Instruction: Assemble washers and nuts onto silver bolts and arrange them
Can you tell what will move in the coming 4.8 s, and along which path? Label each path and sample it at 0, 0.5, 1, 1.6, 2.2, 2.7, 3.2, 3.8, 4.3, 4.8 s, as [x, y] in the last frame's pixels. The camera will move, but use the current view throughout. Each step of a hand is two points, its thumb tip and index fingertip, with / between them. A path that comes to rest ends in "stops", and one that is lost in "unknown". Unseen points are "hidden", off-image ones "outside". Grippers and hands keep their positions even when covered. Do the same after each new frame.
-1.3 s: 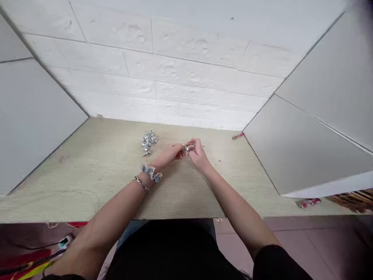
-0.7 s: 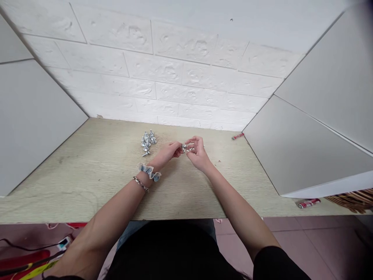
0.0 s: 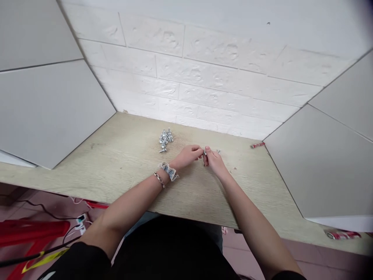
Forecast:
right hand: [206, 145]/[205, 161] [203, 147]/[203, 155] [201, 154]/[203, 147] [205, 144]/[205, 158] [206, 145]/[206, 160] [206, 146]/[205, 155] [205, 146]/[208, 148] [204, 148]/[209, 147] [207, 142]/[207, 156] [206, 151]/[210, 147]

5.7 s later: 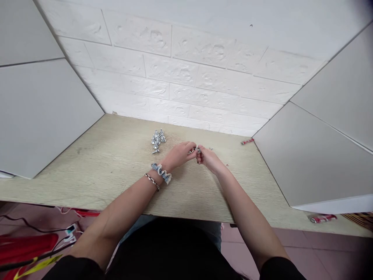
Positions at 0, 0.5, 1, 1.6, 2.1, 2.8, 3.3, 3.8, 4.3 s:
left hand: [197, 151]/[195, 152] [194, 154]/[191, 157] [193, 155]/[192, 159] stops
right hand: [198, 144]/[197, 154] [195, 151]/[194, 150] [198, 146]/[203, 157] [195, 150]/[200, 157] [198, 155]/[197, 153] [195, 152]/[199, 155] [196, 154]/[198, 157] [195, 151]/[199, 158] [194, 153]/[196, 156]

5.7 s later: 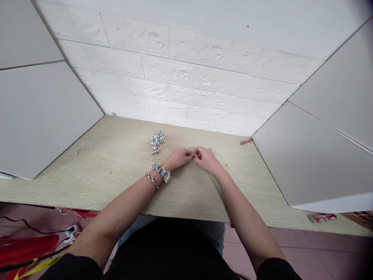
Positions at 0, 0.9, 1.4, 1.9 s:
silver bolt: [194, 155] [193, 154] [194, 151] [198, 147]
left hand: [194, 157]/[192, 163] [193, 158]/[193, 158] [197, 155]/[201, 151] unknown
right hand: [198, 158]/[195, 157] [196, 157]/[193, 157] [195, 153]/[194, 152] [199, 150]/[199, 150]

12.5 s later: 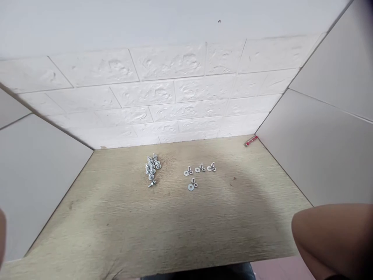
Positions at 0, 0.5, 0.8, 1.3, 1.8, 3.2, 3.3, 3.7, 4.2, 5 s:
silver bolt with washer and nut: [152, 184] [152, 184] [152, 184] [166, 180] [183, 175] [203, 170] [204, 171] [205, 171] [203, 174] hidden

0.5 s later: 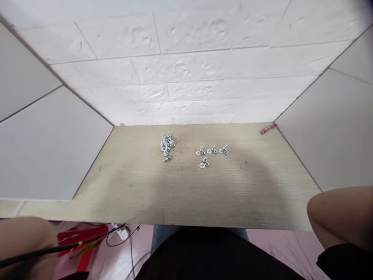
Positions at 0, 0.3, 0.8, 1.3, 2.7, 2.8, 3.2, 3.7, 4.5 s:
silver bolt with washer and nut: [167, 159] [167, 159] [180, 156] [196, 154] [215, 150] [216, 151] [217, 152] [215, 154] hidden

